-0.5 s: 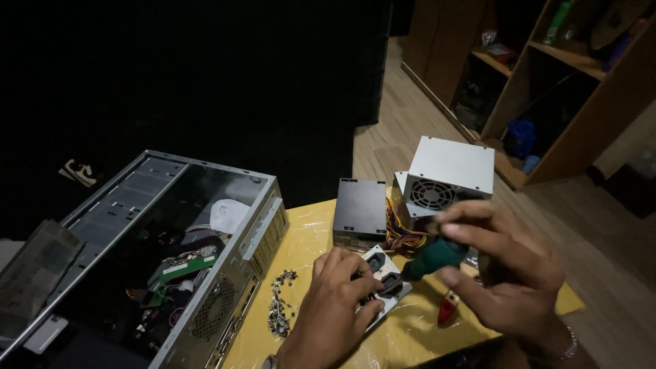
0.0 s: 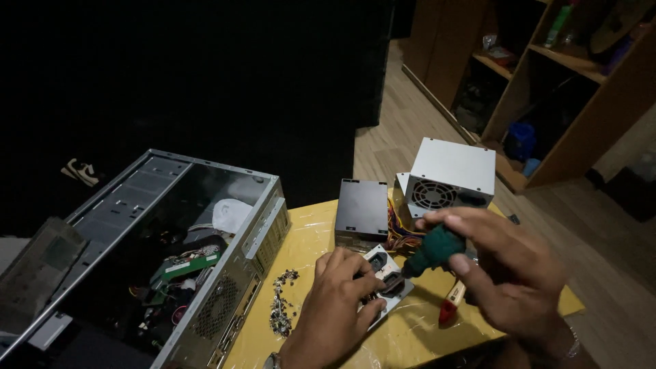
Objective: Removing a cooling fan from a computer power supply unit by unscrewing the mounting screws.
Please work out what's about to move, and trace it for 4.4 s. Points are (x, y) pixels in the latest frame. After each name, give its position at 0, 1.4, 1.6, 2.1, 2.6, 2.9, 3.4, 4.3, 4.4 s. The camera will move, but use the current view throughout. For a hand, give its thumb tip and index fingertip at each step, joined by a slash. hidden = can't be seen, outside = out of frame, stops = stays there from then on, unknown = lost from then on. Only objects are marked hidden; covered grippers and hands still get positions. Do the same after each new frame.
green-handled screwdriver: (422, 258) (422, 264) (420, 269) (421, 266) (426, 256) (427, 261) (486, 257) (413, 303) (412, 301)
left hand: (387, 306)/(386, 285) (388, 299)/(386, 288) (387, 300)/(386, 287) (388, 300)/(387, 289) (383, 305)/(388, 285) (387, 300)/(386, 290) (381, 302)/(387, 298) (391, 307)/(380, 304) (387, 310)/(380, 303)
right hand: (440, 270)/(446, 223) (446, 260)/(444, 227) (433, 275)/(447, 237) (447, 266)/(441, 226) (451, 261)/(448, 202) (452, 263)/(451, 223) (526, 248)/(544, 223) (416, 335)/(427, 327) (413, 331)/(428, 319)

